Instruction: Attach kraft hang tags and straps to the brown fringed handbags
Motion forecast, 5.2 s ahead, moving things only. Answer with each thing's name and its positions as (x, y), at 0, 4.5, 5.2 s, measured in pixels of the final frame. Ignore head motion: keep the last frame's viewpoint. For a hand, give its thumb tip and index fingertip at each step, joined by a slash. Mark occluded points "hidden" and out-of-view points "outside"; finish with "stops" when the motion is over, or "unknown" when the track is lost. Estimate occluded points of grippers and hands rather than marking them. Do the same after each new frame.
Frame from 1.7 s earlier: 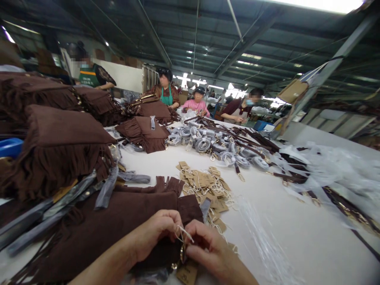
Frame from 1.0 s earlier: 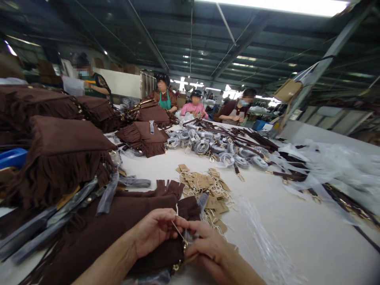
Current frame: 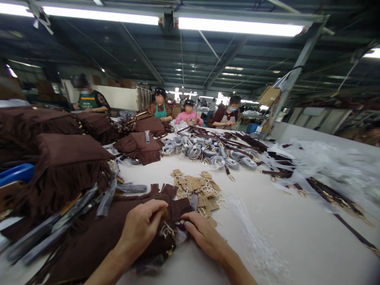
brown fringed handbag: (107, 236) (55, 165) (54, 165)
kraft hang tag: (163, 216) hidden (90, 191)
stack of brown fringed handbags: (138, 146) (129, 159) (126, 176)
left hand: (161, 212)/(168, 211) (84, 195)/(91, 182) (81, 194)/(89, 183)
right hand: (186, 225)/(181, 224) (148, 185)/(142, 175) (150, 196)/(144, 184)

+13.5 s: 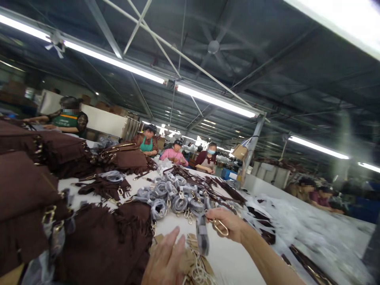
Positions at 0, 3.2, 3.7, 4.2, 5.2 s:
left hand: (178, 264)/(186, 234) outside outside unknown

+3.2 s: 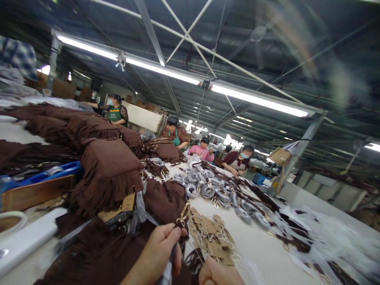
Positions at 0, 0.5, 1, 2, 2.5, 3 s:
brown fringed handbag: (104, 257) (104, 257) (104, 257) outside outside (137, 281)
plastic-wrapped strap with gold clasps: (172, 255) (181, 258) outside outside outside outside
left hand: (185, 223)/(188, 236) (194, 243)/(195, 234) (206, 251)/(205, 271) outside outside unknown

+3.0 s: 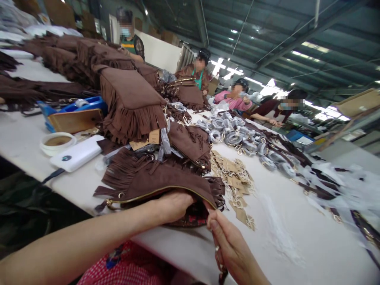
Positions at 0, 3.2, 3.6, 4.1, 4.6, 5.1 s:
brown fringed handbag: (166, 188) (165, 188) (161, 182) stops
plastic-wrapped strap with gold clasps: (221, 265) (206, 249) (206, 223) (195, 198) (204, 200) (205, 201)
thin plastic loop fastener: hidden hidden (208, 177) (200, 179) (207, 178) (210, 181)
right hand: (212, 219)/(211, 234) (205, 208)/(201, 214) (215, 167)/(212, 181) (206, 181)/(203, 176) (211, 177)/(210, 176) (213, 181)/(208, 182)

